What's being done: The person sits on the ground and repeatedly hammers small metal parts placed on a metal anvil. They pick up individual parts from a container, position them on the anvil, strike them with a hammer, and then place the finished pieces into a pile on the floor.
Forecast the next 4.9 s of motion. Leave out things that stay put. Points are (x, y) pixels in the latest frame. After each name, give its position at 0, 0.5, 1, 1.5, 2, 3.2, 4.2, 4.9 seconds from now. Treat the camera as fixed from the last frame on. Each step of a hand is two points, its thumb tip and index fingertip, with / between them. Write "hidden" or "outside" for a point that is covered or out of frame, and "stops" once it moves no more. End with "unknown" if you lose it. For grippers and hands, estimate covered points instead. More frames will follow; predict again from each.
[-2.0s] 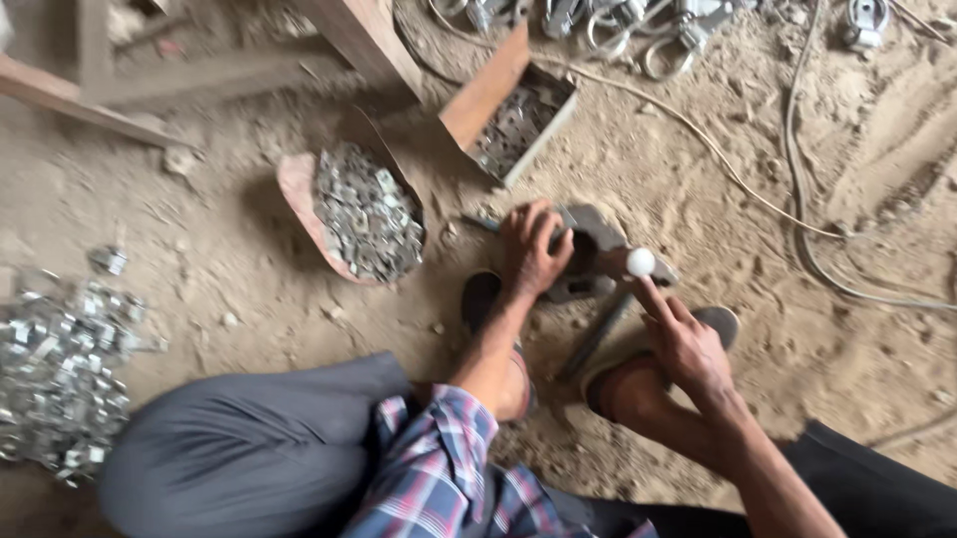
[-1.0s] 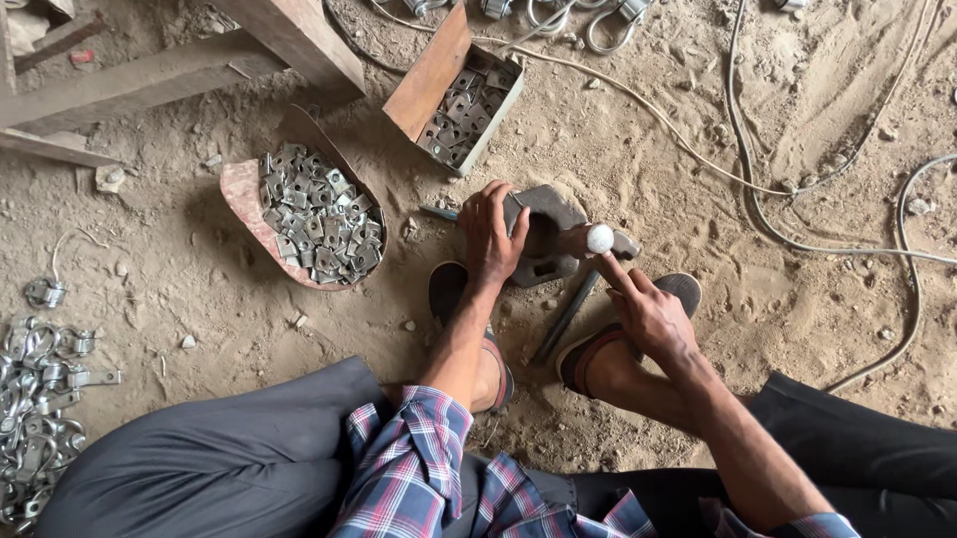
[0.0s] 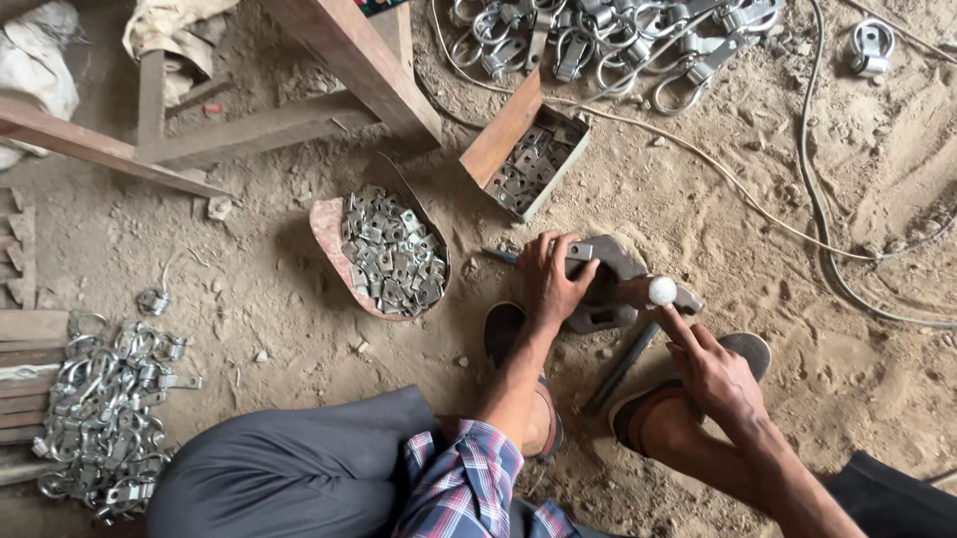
wooden-handled hammer: (668, 315) (673, 317) (668, 313) (643, 284) (606, 256) (617, 310) stops
left hand: (597, 263)/(574, 236) (596, 263)/(580, 232) (584, 263)/(580, 226) (559, 260)/(553, 220) (556, 261)/(557, 225) (584, 258)/(577, 251) (590, 259)/(580, 232) (587, 261)/(573, 225)
right hand: (675, 351)/(670, 304) (679, 353)/(674, 305) (675, 349)/(668, 301) (644, 315)/(641, 270) (609, 293)/(599, 245) (637, 343)/(622, 302) (627, 343)/(615, 301) (630, 340)/(617, 300)

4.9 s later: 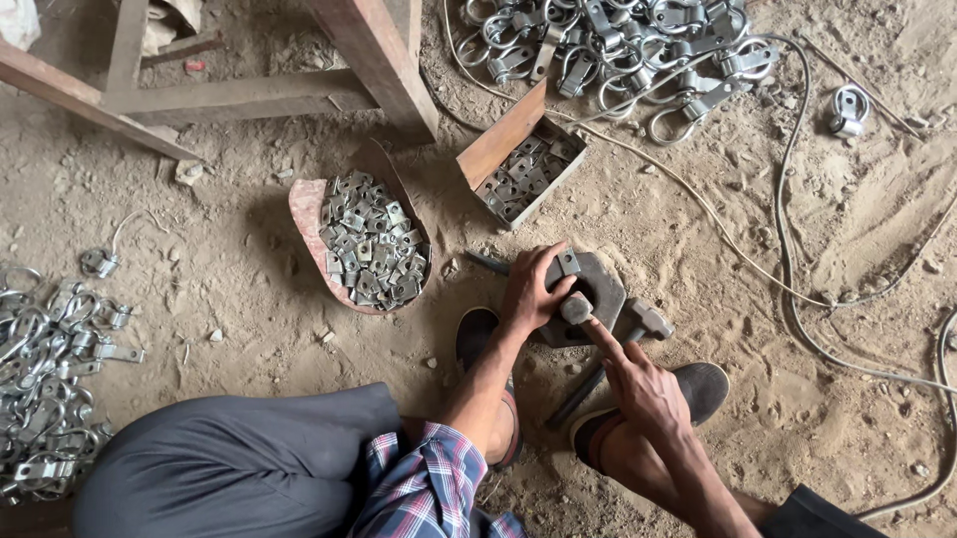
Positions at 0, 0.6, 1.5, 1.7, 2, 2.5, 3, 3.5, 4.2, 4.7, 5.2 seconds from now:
wooden-handled hammer: (594, 329) (594, 328) (593, 327) (594, 328) (594, 328) (593, 328) (593, 281) (586, 291) (594, 327) stops
left hand: (572, 278)/(563, 240) (574, 277)/(564, 241) (574, 277)/(564, 241) (573, 278)/(564, 241) (574, 278)/(560, 240) (541, 263)/(547, 236) (540, 266)/(538, 233) (544, 266)/(553, 242) (547, 279)/(560, 253) (559, 272)/(552, 262) (558, 278)/(567, 261)
right hand: (605, 360)/(598, 319) (605, 360)/(597, 319) (605, 362)/(598, 319) (605, 362)/(598, 319) (605, 360)/(599, 319) (604, 362)/(597, 320) (594, 317)/(589, 270) (586, 332)/(585, 283) (600, 364)/(593, 320) stops

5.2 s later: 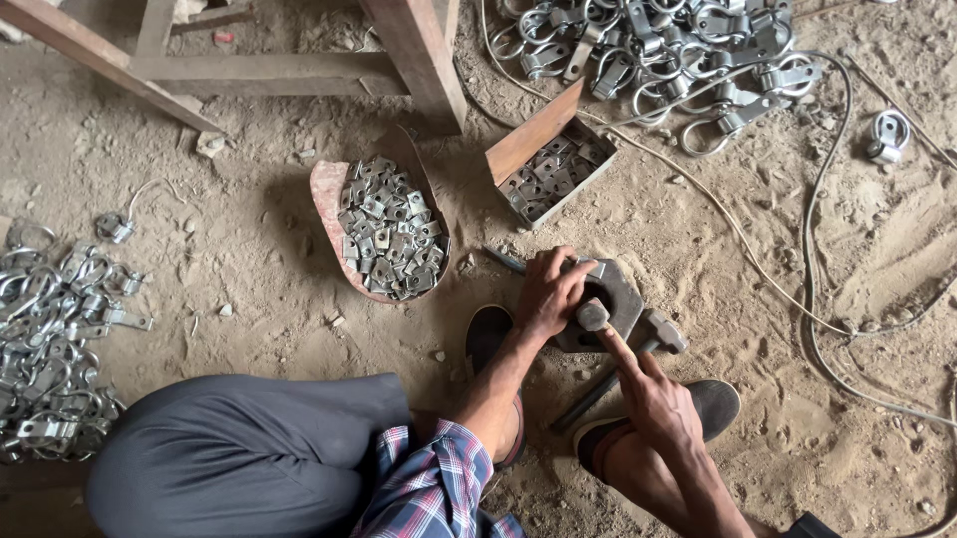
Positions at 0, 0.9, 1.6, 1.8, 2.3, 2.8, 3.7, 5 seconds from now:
left hand: (580, 282)/(590, 266) (591, 286)/(582, 264) (591, 286)/(582, 264) (591, 286)/(580, 256) stops

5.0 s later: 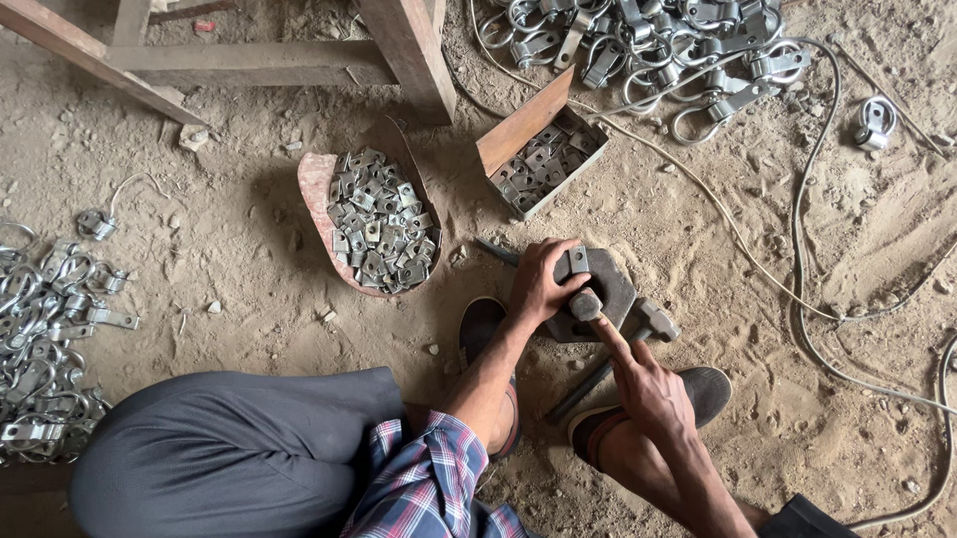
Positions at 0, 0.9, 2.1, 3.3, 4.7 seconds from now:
wooden-handled hammer: (603, 326) (603, 326) (603, 327) (603, 328) (617, 287)
left hand: (589, 277)/(575, 240) (590, 276)/(577, 236) (554, 259)/(565, 231) (554, 257)/(561, 248) (541, 262)/(548, 230)
right hand: (612, 361)/(607, 319) (612, 363)/(607, 320) (611, 362)/(606, 318) (610, 363)/(608, 320) (610, 318)/(618, 274)

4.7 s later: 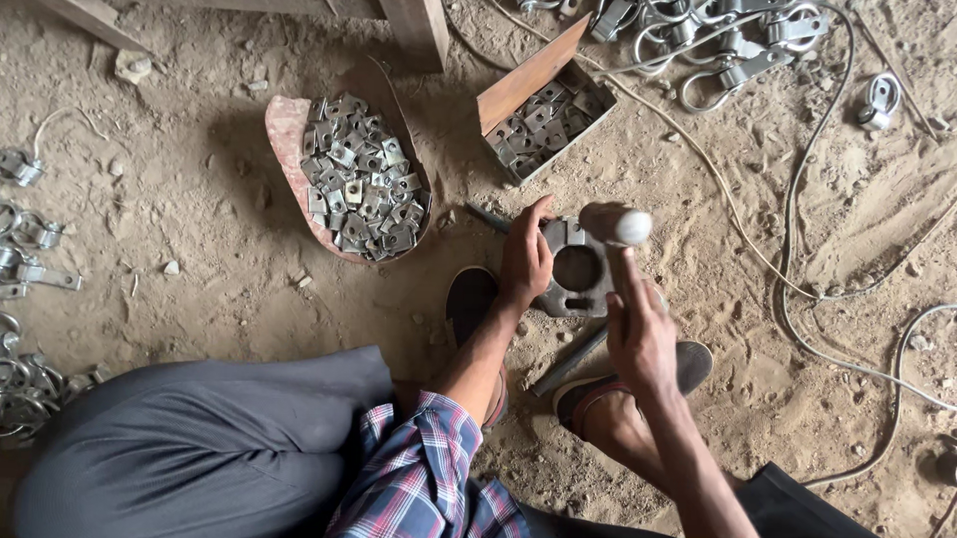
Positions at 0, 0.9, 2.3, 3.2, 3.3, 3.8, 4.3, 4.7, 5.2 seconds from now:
wooden-handled hammer: (624, 265) (602, 308) (618, 311) (616, 312) (615, 313) (621, 310) (656, 277) (598, 264) (609, 311)
small metal bracket with hole: (574, 232) (560, 224) (557, 247) (575, 239) (575, 237) (577, 235) (580, 235) hidden hidden
left hand: (537, 231)/(547, 197) (541, 235)/(565, 220) (558, 248)/(561, 226) (585, 251)/(585, 228) (585, 252)/(581, 218) (588, 259)/(582, 201) (548, 239)/(556, 201) (548, 243)/(565, 210) (544, 236)/(554, 201)
right hand: (613, 297)/(626, 251) (607, 335)/(602, 291) (615, 343)/(612, 300) (617, 345)/(613, 300) (615, 346)/(612, 301) (622, 342)/(619, 298) (641, 305)/(659, 262) (595, 310)/(598, 256) (613, 339)/(610, 293)

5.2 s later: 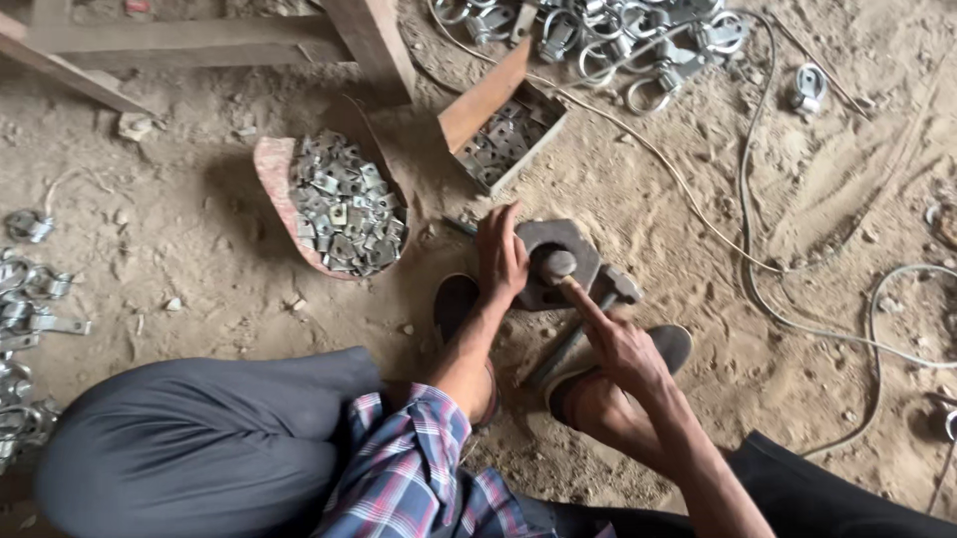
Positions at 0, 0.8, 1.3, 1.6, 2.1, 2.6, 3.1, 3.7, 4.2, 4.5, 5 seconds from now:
wooden-handled hammer: (574, 293) (582, 298) (578, 282) (594, 298) stops
left hand: (513, 237)/(517, 202) (520, 231)/(530, 212) (502, 232)/(509, 207) (500, 238)/(508, 208) (509, 245)/(516, 207) (515, 252)/(527, 217) (515, 252)/(527, 217) (516, 248)/(528, 215) stops
right hand: (585, 323)/(576, 279) (586, 331)/(579, 289) (594, 292)/(591, 269) (603, 173)/(596, 162) (571, 74)/(572, 67) (567, 96)/(587, 85) (581, 88)/(581, 81) (584, 89)/(573, 76) (577, 84)/(579, 85) (579, 53)/(580, 55) (587, 113)/(595, 114)

